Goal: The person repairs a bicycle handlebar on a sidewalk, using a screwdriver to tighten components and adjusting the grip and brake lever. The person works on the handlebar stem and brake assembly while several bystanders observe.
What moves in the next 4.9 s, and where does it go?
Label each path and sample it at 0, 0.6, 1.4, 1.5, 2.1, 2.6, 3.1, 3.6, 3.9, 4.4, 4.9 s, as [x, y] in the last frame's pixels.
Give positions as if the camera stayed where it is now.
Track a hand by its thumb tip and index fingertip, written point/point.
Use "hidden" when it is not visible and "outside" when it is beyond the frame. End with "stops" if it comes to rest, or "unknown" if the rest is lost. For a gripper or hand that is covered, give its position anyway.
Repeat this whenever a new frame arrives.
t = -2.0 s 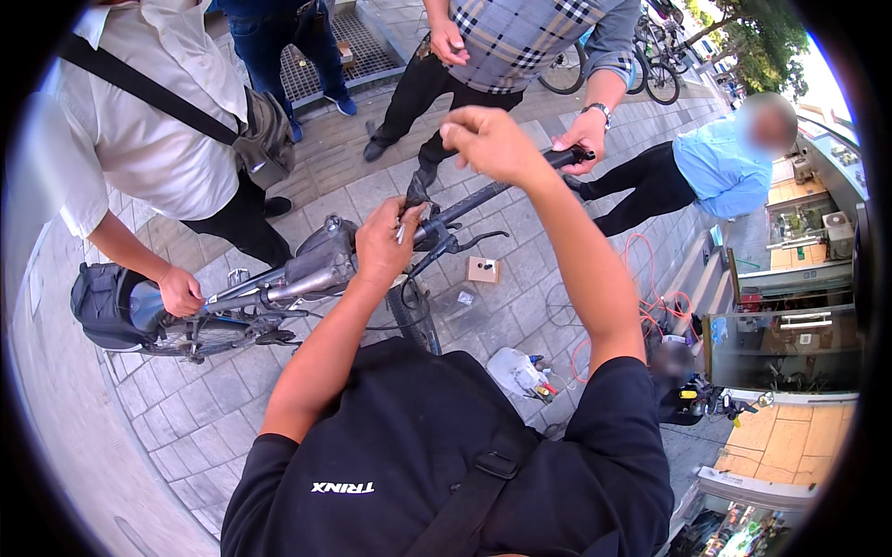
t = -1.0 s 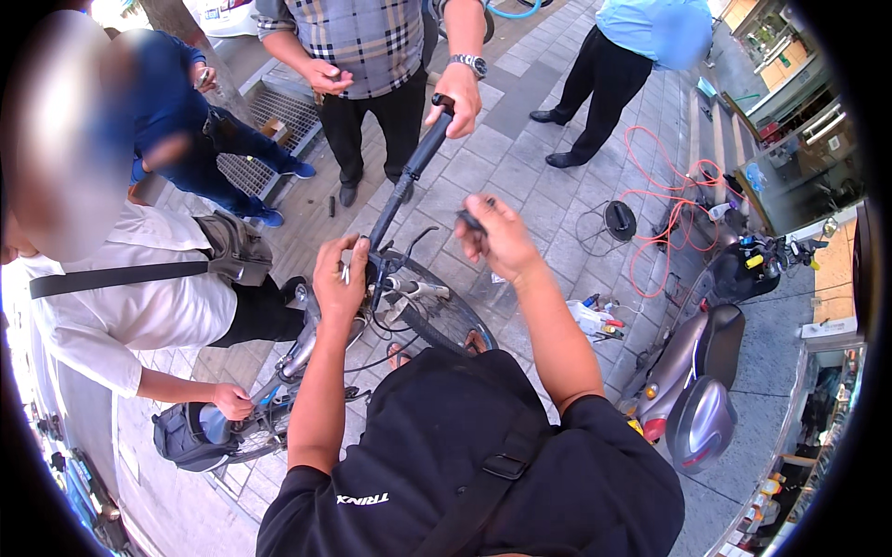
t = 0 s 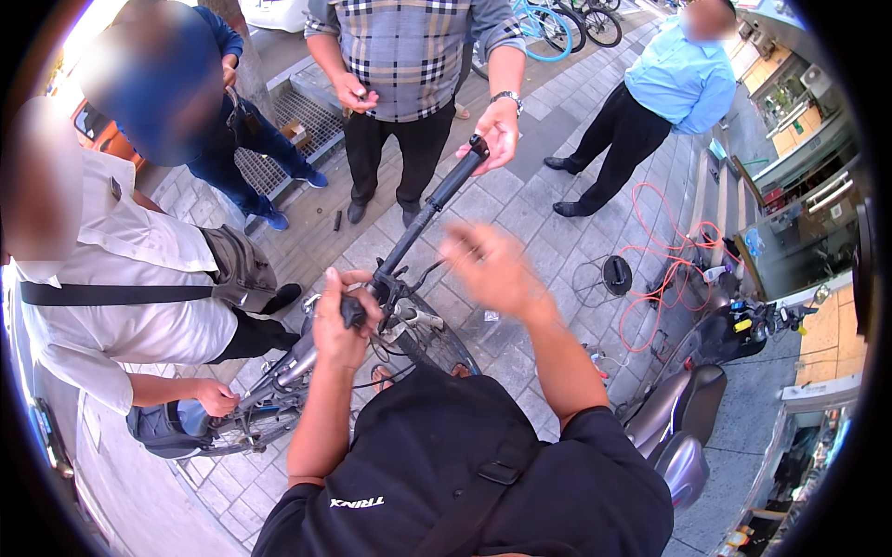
black ergonomic handlebar grip: [454, 180] [454, 180] [455, 177] [457, 178] [468, 175] [488, 178] [481, 236] [453, 264] [455, 276] [459, 281] [473, 290]
black curved bar end: [479, 145] [480, 138] [485, 140] [486, 140] [500, 143] [545, 154] [529, 200] [512, 237] [519, 252] [523, 266] [541, 281]
black curved bar end: [351, 311] [369, 303] hidden hidden hidden hidden hidden [405, 303] [407, 312] [406, 314] [412, 336]
small silver hex key: [363, 280] [333, 285] hidden hidden hidden hidden hidden [365, 329] [375, 335] [366, 326] [380, 352]
long dark hex key: hidden hidden hidden hidden hidden hidden hidden [376, 339] [386, 344] [378, 338] [393, 363]
left hand: [325, 271]/[367, 277] [371, 262]/[388, 270] [452, 209]/[429, 199] [453, 209]/[430, 198] [462, 202]/[438, 196] [478, 214]/[455, 195] [452, 289]/[446, 267] [401, 309]/[408, 284] [411, 310]/[414, 285] [416, 309]/[415, 291] [438, 331]/[428, 298]
right hand: [445, 255]/[449, 231] [457, 135]/[459, 145] [460, 138]/[466, 155] [463, 140]/[470, 155] [474, 140]/[479, 151] [511, 134]/[507, 139] [494, 180]/[496, 195] [467, 212]/[462, 221] [477, 223]/[474, 230] [486, 232]/[482, 236] [513, 237]/[503, 234]

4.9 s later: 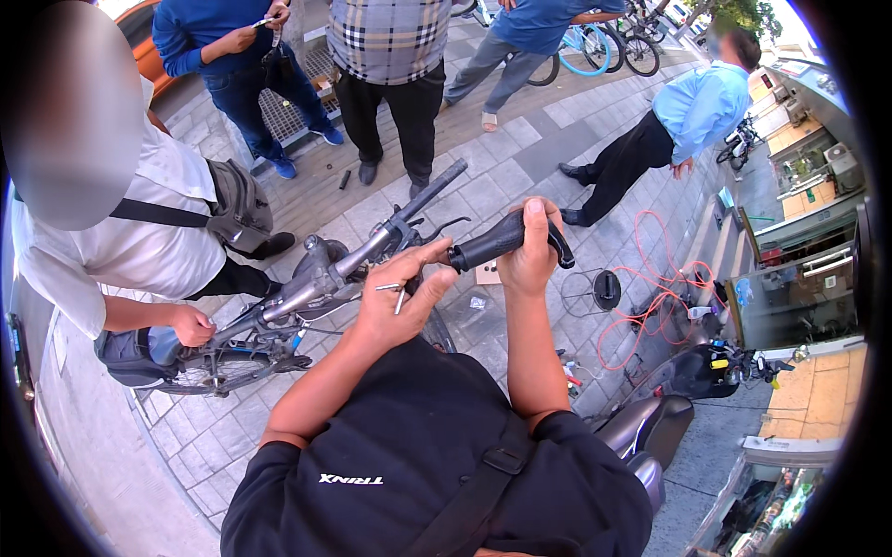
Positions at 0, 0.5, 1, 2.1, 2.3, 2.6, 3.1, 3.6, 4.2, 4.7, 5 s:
black ergonomic handlebar grip: [493, 242] [500, 235] [488, 241] [480, 238] [483, 220] [491, 173] [492, 145] [488, 144] [484, 153] [483, 156] [480, 160]
black curved bar end: [560, 245] [570, 244] [558, 249] [547, 245] [542, 219] [550, 166] [538, 133] [528, 121] [528, 134] [528, 141] [523, 141]
black curved bar end: [425, 276] [430, 272] [423, 299] [423, 295] [429, 284] hidden hidden hidden hidden hidden hidden
small silver hex key: [389, 287] [378, 276] [394, 278] [388, 258] [399, 247] hidden hidden hidden hidden hidden hidden
long dark hex key: [400, 301] [387, 294] hidden [395, 278] [404, 266] hidden hidden hidden hidden hidden hidden
left hand: [453, 275]/[448, 242] [434, 266]/[447, 248] [426, 249]/[463, 242] [433, 248]/[451, 240] [442, 232]/[456, 227] [451, 222]/[456, 221] [385, 249]/[370, 231] [380, 251]/[371, 233] [378, 255]/[370, 235] stops
right hand: [538, 204]/[527, 200] [549, 202]/[538, 198] [534, 205]/[527, 200] [516, 203]/[518, 200] [511, 186]/[515, 185] [526, 135]/[519, 141] [514, 110]/[514, 112] [505, 105]/[508, 111] [501, 117]/[498, 120] [503, 121]/[496, 123] [499, 124]/[499, 127]

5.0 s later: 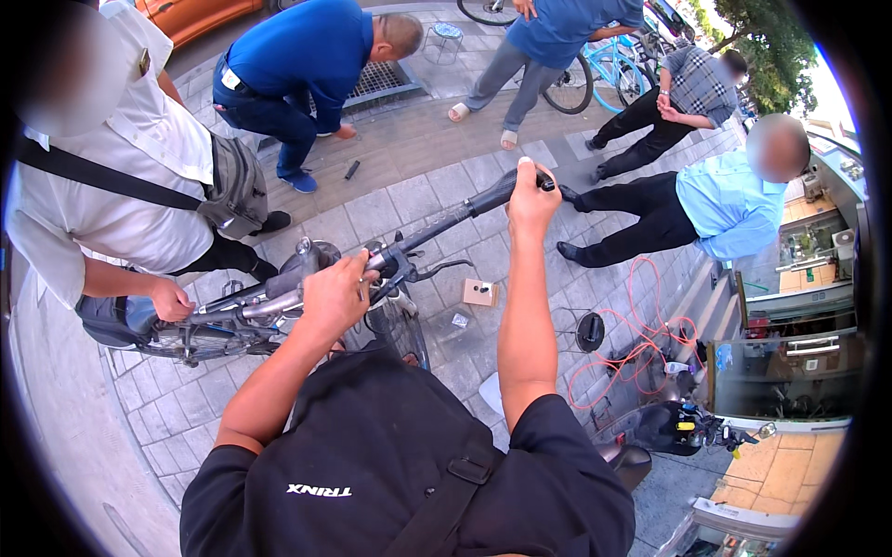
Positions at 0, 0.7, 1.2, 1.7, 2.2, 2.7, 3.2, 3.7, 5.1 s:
black ergonomic handlebar grip: [496, 194] [507, 193] [509, 199] [505, 206] [483, 220] [462, 231] [456, 237] [460, 236] [435, 218]
black curved bar end: [545, 182] [550, 188] [557, 195] [556, 205] [530, 226] [502, 234] [502, 242] [512, 230] [479, 228]
gray and blue bicycle: [283, 295] [281, 292] [278, 282] [276, 277] [277, 274] [277, 272] [274, 276] [274, 276] [291, 304]
left hand: [369, 278]/[365, 254] [373, 278]/[366, 255] [372, 277]/[362, 269] [371, 285]/[362, 275] [371, 284]/[362, 280] [379, 283]/[363, 285] [377, 287]/[364, 285] [380, 284]/[366, 283] [358, 271]/[344, 262]
right hand: [525, 161]/[524, 162] [551, 181]/[525, 170] [502, 179]/[513, 197] [496, 182]/[518, 201] [476, 203]/[491, 211] [458, 217]/[471, 219] [447, 223]/[465, 228] [443, 213]/[476, 235] [470, 202]/[460, 202]

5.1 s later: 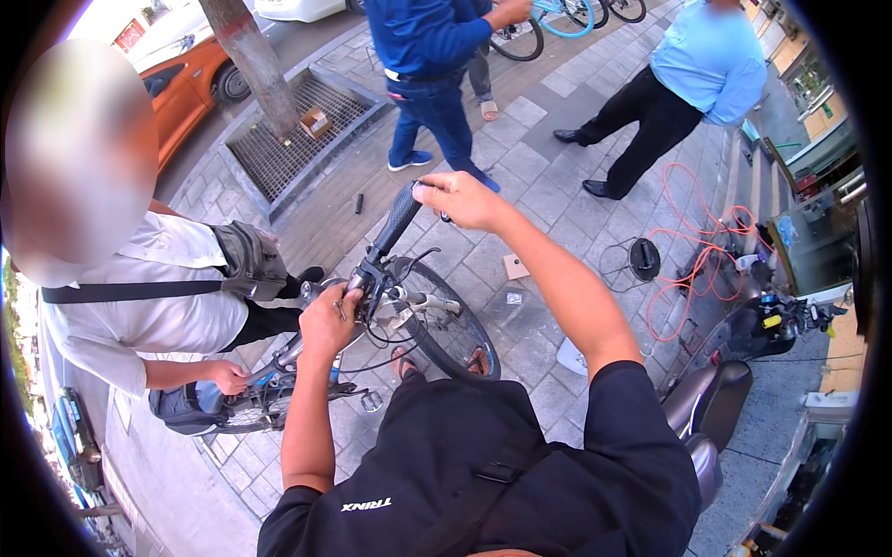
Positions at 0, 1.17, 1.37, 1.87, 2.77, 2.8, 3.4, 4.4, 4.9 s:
black curved bar end: [440, 209] [439, 195] [440, 200] [425, 202] [455, 181] [458, 176] [446, 212] [442, 212] [449, 216]
left hand: [356, 292]/[346, 289] [367, 294]/[358, 289] [365, 300]/[355, 293] [339, 312]/[333, 305] [357, 302]/[351, 298] [357, 302]/[351, 298] [356, 304]/[349, 298] [361, 301]/[352, 293] [259, 351]/[281, 357]
right hand: [416, 190]/[415, 194] [425, 201]/[429, 189] [426, 205]/[426, 195] [408, 225]/[391, 205] [446, 194]/[436, 181] [450, 188]/[439, 178] [436, 189]/[422, 209] [435, 207]/[436, 192] [403, 209]/[405, 215]

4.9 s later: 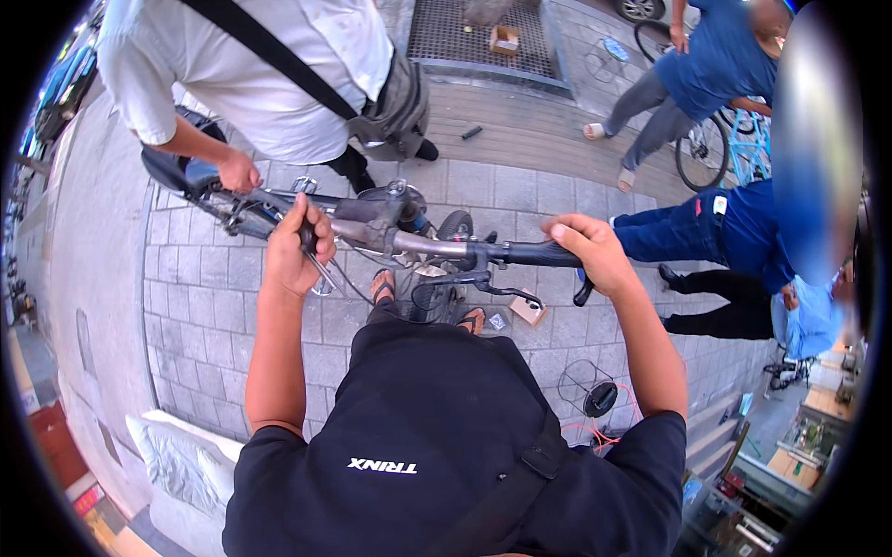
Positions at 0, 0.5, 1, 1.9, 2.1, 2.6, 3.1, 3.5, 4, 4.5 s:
black ergonomic handlebar grip: [544, 253] [545, 254] [535, 261] [539, 278] [535, 283] [545, 252] stops
black curved bar end: [585, 285] [585, 280] [581, 290] [573, 295] [567, 316] [583, 281] stops
black curved bar end: [308, 237] [347, 231] [372, 208] [376, 216] [376, 215] [357, 198] [342, 191] [343, 192] [354, 198] [410, 248]
small silver hex key: [323, 276] [320, 229] [368, 202] [372, 206] [371, 212] hidden hidden hidden hidden [404, 216]
long dark hex key: [321, 284] hidden hidden hidden hidden hidden hidden hidden hidden [394, 276]
gray and blue bicycle: [355, 220] [366, 221] [385, 224] [373, 222] [380, 223] [351, 230] [337, 217] [334, 221] [363, 222] [351, 221]
left hand: [301, 195]/[317, 221] [382, 252]/[364, 191] [397, 202]/[373, 199] [392, 206]/[377, 203] [393, 206]/[379, 202] [380, 197]/[362, 198] [362, 194]/[347, 197] [364, 192]/[348, 195] [387, 194]/[361, 184] [426, 266]/[427, 215]
right hand: [555, 230]/[546, 229] [561, 232]/[547, 237] [549, 251]/[535, 254] [547, 274]/[538, 276] [550, 269]/[536, 282] [571, 224]/[534, 248] [573, 243]/[543, 243] [574, 237]/[552, 234] [556, 255]/[558, 242] [412, 271]/[422, 238]

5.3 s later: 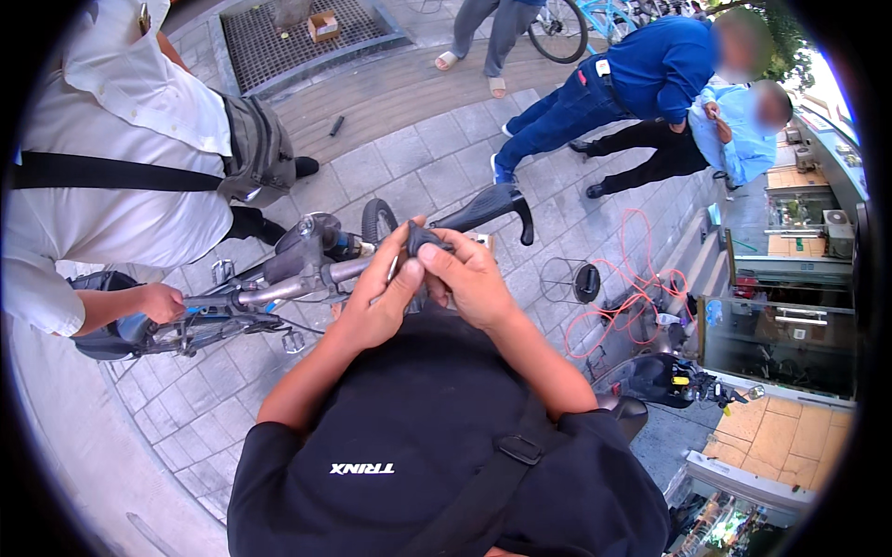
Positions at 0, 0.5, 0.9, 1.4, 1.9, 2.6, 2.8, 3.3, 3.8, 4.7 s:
black curved bar end: [422, 242] [417, 213] [425, 216] [446, 223] [478, 225] [476, 195] [472, 190] [468, 189] [474, 185] [480, 220]
small silver hex key: [394, 265] [384, 263] [394, 269] [529, 175] [485, 178] [460, 160] [470, 164] [468, 158] [467, 171] [465, 196]
long dark hex key: [376, 302] [391, 296] [419, 288] [457, 277] [481, 249] hidden hidden hidden hidden hidden
left hand: [411, 258]/[420, 224] [354, 192]/[407, 218] [355, 222]/[425, 220] [461, 206]/[430, 177] [499, 256]/[480, 173] [500, 227]/[470, 162] [498, 224]/[462, 161] [485, 217]/[473, 163] [483, 216]/[478, 166] [488, 238]/[480, 184]
right hand: [425, 247]/[414, 236] [409, 237]/[422, 228] [407, 280]/[396, 269] [520, 191]/[501, 188] [496, 185]/[457, 180] [463, 166]/[440, 175] [470, 171]/[446, 166] [467, 165]/[446, 178] [487, 175]/[467, 164] [476, 200]/[457, 199]

